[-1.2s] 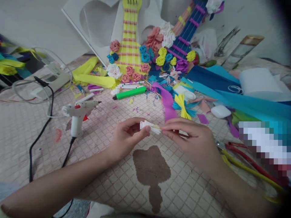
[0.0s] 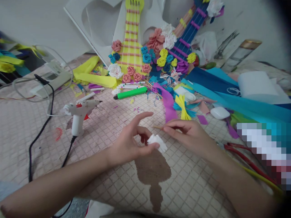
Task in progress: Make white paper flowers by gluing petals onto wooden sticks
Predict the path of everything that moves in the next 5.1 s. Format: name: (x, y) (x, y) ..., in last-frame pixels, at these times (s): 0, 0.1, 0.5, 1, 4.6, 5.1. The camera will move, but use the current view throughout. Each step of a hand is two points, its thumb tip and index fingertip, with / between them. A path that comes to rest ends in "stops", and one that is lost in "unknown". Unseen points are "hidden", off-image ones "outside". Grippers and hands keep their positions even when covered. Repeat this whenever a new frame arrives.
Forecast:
white paper petal piece: (157, 143) (158, 147) (159, 153) (159, 152) (141, 108) (148, 101)
thin wooden stick: (160, 127) (159, 128) hidden hidden (177, 138) (177, 138)
left hand: (158, 146)/(153, 115) (159, 150)/(155, 117) (161, 159)/(161, 125) (158, 158)/(163, 128) (139, 108)/(137, 111) (146, 104)/(142, 107)
right hand: (164, 129)/(160, 131) (163, 131)/(159, 134) (157, 147)/(156, 148) (159, 138)/(158, 141) unknown

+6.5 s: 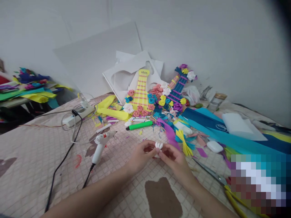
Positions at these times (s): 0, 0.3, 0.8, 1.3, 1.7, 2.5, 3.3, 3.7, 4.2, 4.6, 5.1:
white paper petal piece: (158, 148) (158, 148) (158, 148) (159, 151) (157, 148) (159, 154) (160, 150) (160, 151) (161, 151) (162, 151) (162, 153)
left hand: (161, 149)/(158, 148) (161, 149)/(158, 148) (160, 150)/(158, 145) (162, 151)/(159, 147) (160, 151)/(158, 146) (159, 152)/(158, 147) (160, 151)/(159, 148) (160, 151)/(158, 147) (160, 151)/(159, 147) (163, 154)/(162, 149) (163, 155)/(162, 150)
right hand: (159, 152)/(159, 148) (160, 151)/(160, 146) (161, 152)/(160, 143) (162, 151)/(164, 150) (162, 153)/(162, 155) (160, 155)/(159, 157) (162, 152)/(161, 153) (161, 153)/(162, 150) (162, 154)/(164, 151) (164, 155)/(167, 155) (163, 156)/(166, 154)

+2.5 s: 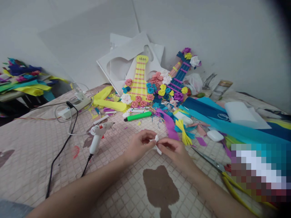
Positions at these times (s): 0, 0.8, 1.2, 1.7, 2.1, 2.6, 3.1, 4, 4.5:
right hand: (158, 145)/(157, 147) (160, 142)/(159, 143) (159, 143)/(160, 140) (160, 144)/(162, 141) (161, 145)/(165, 145) (161, 146)/(164, 144) (163, 142)/(164, 140) (161, 143)/(161, 143) (161, 141)/(161, 144)

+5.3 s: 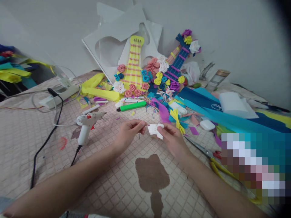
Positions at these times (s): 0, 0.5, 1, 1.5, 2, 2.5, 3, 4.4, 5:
white paper petal piece: (156, 130) (167, 123) (156, 135) (154, 132) (152, 130) (152, 136) (154, 136) (151, 136) (152, 134)
thin wooden stick: hidden (163, 140) hidden hidden hidden hidden hidden (153, 135) (158, 130)
left hand: (146, 123)/(147, 129) (155, 149)/(155, 142) (155, 133)/(157, 131) (154, 133)/(154, 131) (152, 130)/(151, 129) (155, 136)/(155, 133) (155, 138)/(155, 135) (151, 135)/(152, 134) (152, 135)/(153, 134)
right hand: (158, 128)/(157, 131) (170, 121)/(171, 124) (157, 132)/(157, 135) (156, 132)/(155, 133) (155, 133)/(155, 135) (153, 137)/(153, 138) (154, 134)/(155, 135) (156, 137)/(154, 138) (160, 133)/(158, 133)

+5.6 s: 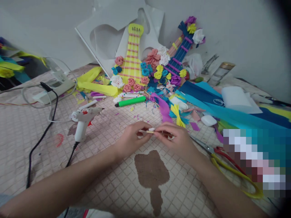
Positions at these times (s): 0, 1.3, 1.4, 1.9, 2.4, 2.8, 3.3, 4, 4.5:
thin wooden stick: (153, 132) (155, 129) (155, 129) (155, 130) (155, 130) (155, 131) (159, 132) (161, 134) (161, 134)

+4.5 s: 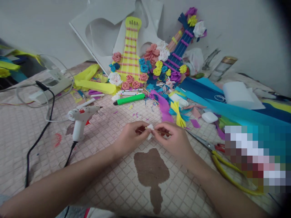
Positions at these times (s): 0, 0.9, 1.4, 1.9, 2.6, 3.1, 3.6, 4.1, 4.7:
white hot glue gun: (81, 119) (81, 119) (81, 119) (81, 119) (81, 119) (81, 119) (81, 119) (90, 131) (103, 149)
left hand: (150, 130)/(150, 133) (151, 131)/(153, 129) (148, 128)/(149, 132) (150, 131)/(151, 126) (149, 130)/(151, 131) (146, 125)/(148, 125) (76, 131)/(60, 124) unknown
right hand: (156, 131)/(155, 132) (155, 131)/(156, 133) (153, 135)/(155, 139) (154, 132)/(156, 135) stops

